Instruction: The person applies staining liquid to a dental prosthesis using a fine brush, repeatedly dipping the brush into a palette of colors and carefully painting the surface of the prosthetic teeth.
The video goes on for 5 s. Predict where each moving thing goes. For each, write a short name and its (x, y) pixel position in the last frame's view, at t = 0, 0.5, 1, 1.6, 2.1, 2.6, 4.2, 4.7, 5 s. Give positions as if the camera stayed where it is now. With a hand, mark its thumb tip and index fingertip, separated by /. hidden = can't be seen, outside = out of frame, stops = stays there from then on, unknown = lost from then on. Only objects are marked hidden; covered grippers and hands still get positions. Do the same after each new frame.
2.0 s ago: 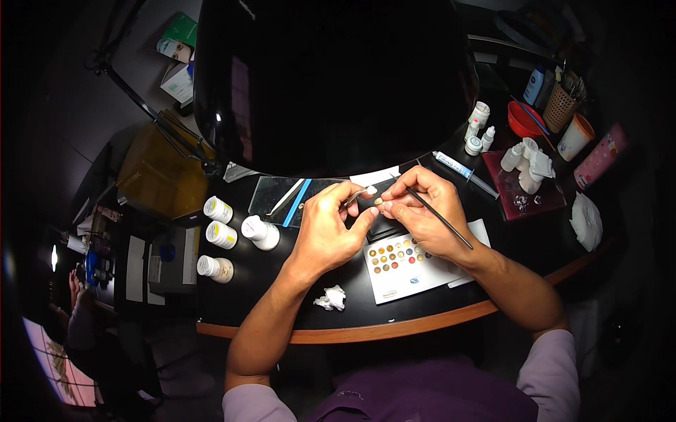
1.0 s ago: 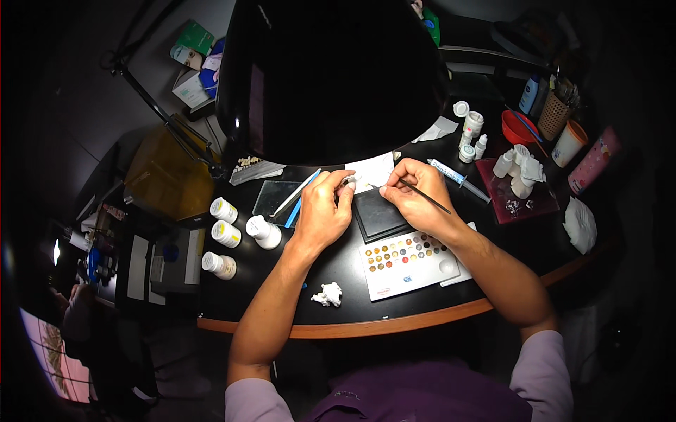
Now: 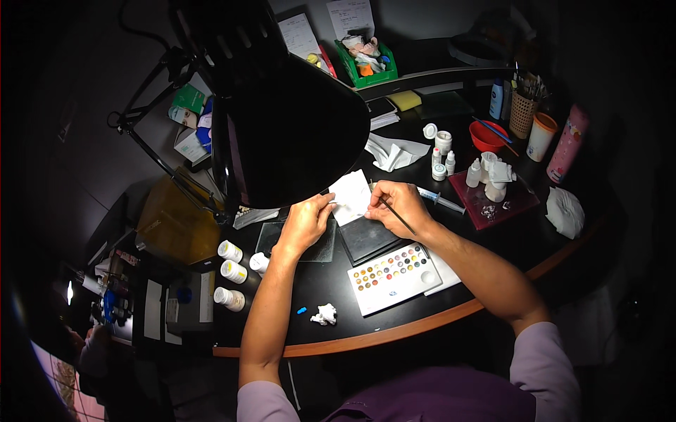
fine black-handled brush: (395, 214) (398, 211) (399, 211) (380, 206) (374, 211) (396, 213) outside (427, 199) (409, 219)
dental crown on metal tweezers: (336, 203) (341, 206) (343, 206) (326, 197) (322, 198) (335, 210) (346, 199) (346, 208) (354, 207)
tooth shade guide tab: (360, 214) (357, 211) (359, 211) (353, 200) (342, 204) (355, 216) hidden hidden (363, 212)
left hand: (333, 201)/(333, 191) (332, 202)/(331, 194) (334, 204)/(333, 194) (318, 197)/(316, 187) (316, 197)/(316, 188) (341, 209)/(340, 213) (343, 205)/(342, 204) (343, 209)/(341, 205) (348, 208)/(345, 205)
right hand: (365, 208)/(373, 204) (364, 204)/(370, 200) (366, 203)/(371, 199) (365, 192)/(366, 190) (354, 198)/(359, 195) (361, 201)/(371, 197) outside (390, 172)/(394, 172) (382, 207)/(382, 202)

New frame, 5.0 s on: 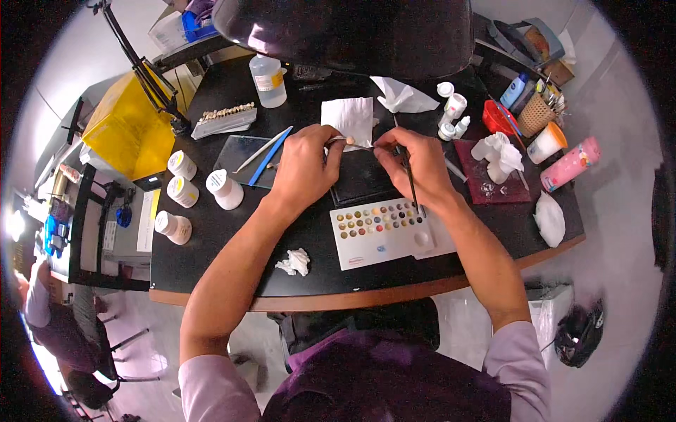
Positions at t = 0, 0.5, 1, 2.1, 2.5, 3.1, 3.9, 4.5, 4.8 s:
fine black-handled brush: (408, 171) (400, 178) (403, 176) (423, 115) (429, 165) (436, 173) (379, 116) (397, 129) (390, 128)
dental crown on metal tweezers: (349, 140) (344, 140) (348, 147) (345, 147) (359, 165) (357, 169) stops
tooth shade guide tab: (363, 148) (360, 149) (362, 153) (363, 182) stops
left hand: (342, 139)/(337, 135) (342, 139)/(336, 135) (343, 144)/(339, 140) (338, 143)/(335, 141) (351, 162)/(347, 160) stops
right hand: (380, 149)/(382, 143) (372, 155)/(373, 151) (370, 155)/(373, 151) (391, 109)/(404, 97) (400, 164)/(420, 155) (406, 177)/(428, 169) (354, 117)/(367, 101) (370, 132)/(380, 113) (365, 132)/(377, 115)

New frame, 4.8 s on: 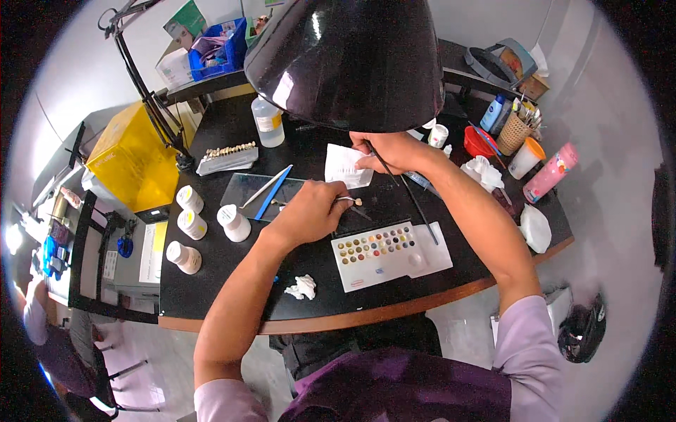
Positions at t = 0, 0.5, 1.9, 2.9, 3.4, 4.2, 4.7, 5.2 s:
fine black-handled brush: (381, 161) (384, 154) hidden (510, 24) outside (499, 150) (402, 214) (406, 212)
dental crown on metal tweezers: (357, 202) (356, 201) (356, 201) (350, 191) (343, 187) (336, 187) (347, 182) (346, 192)
tooth shade guide tab: (361, 213) (361, 213) (361, 213) (361, 213) (361, 213) (361, 213) (364, 189) (366, 192)
left hand: (348, 199)/(344, 197) (346, 199)/(343, 197) (347, 199)/(345, 197) (349, 190)/(343, 189) (342, 187)/(337, 187) (336, 184)/(336, 183) (347, 179)/(346, 183) (345, 192)/(345, 185)
right hand: (359, 167)/(369, 151) (356, 156)/(371, 145) (363, 134)/(361, 149) unknown

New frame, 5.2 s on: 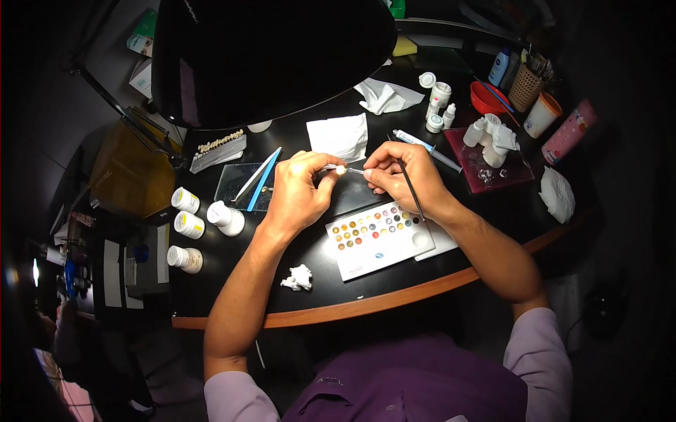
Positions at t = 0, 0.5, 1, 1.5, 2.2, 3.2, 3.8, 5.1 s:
fine black-handled brush: (409, 185) (417, 181) (398, 177) (393, 176) (400, 177) stops
dental crown on metal tweezers: (339, 169) (325, 163) (323, 163) (322, 160) (327, 167) stops
tooth shade guide tab: (355, 170) (363, 170) (350, 168) (338, 174) stops
left hand: (337, 170)/(338, 162) (311, 164)/(317, 151) (313, 162)/(315, 149) (311, 159)/(312, 150) (314, 165)/(317, 155) stops
right hand: (365, 171)/(366, 167) (377, 168)/(380, 163) (366, 164)/(369, 160) (358, 167)/(366, 164) (360, 169)/(387, 165) stops

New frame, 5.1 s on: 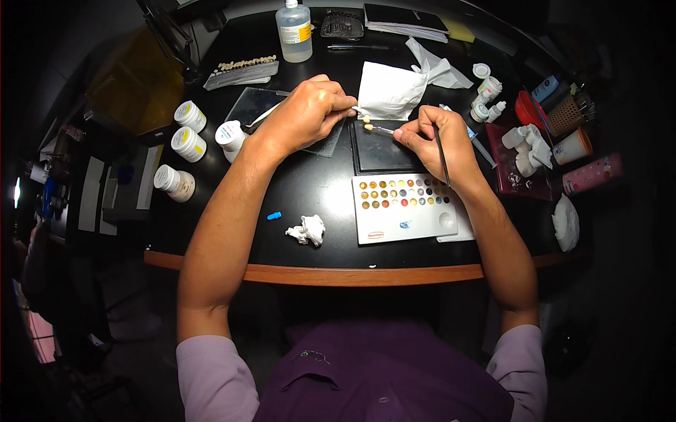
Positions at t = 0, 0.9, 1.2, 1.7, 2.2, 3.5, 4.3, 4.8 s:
fine black-handled brush: (441, 153) (445, 161) (447, 157) (439, 152) (439, 161) (490, 252) (491, 249) (484, 228)
dental crown on metal tweezers: (365, 118) (370, 120) (368, 120) (369, 112) (375, 120) (395, 173) (395, 172) (403, 187)
tooth shade guide tab: (380, 129) (384, 142) (385, 140) (387, 122) (383, 140) (389, 145) stops
left hand: (350, 110)/(354, 101) (355, 111)/(356, 103) (353, 112)/(354, 104) (352, 105)/(355, 97) (358, 111)/(362, 103) (371, 154)/(386, 146) (371, 156)/(385, 146) (381, 172)/(401, 159)
right hand: (399, 128)/(431, 135) (401, 140)/(437, 142) (403, 136)/(436, 140) (407, 121)/(437, 132) (402, 136)/(439, 142) (463, 233)/(462, 230) (466, 228)/(464, 228) (442, 207)/(449, 201)

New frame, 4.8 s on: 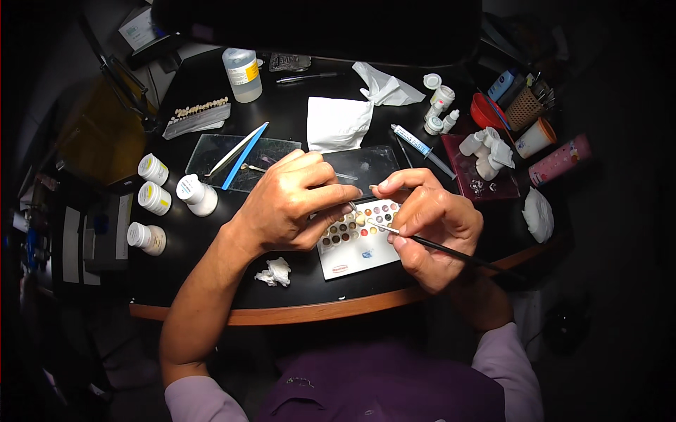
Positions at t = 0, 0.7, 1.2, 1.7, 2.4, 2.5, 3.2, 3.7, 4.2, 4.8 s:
fine black-handled brush: (444, 249) (440, 273) (438, 274) (437, 275) (436, 275) (436, 275) (437, 276) (433, 277) stops
dental crown on metal tweezers: (360, 218) (364, 237) stops
left hand: (338, 207)/(354, 192) (342, 227)/(358, 206) (343, 224)/(346, 215) (341, 225)/(357, 206) (336, 224)/(355, 206) (337, 224)/(355, 206) (344, 223)/(348, 213) (341, 225)/(356, 210) (343, 225)/(349, 212) (341, 226)/(355, 208)
right hand: (399, 234)/(403, 229) (396, 248)/(404, 250) (387, 248)/(403, 250) (389, 249)/(403, 251) (388, 250)/(403, 253) (388, 250)/(403, 252) (389, 252)/(406, 255) (385, 253)/(403, 254) (383, 253)/(402, 257) (380, 255)/(399, 260)

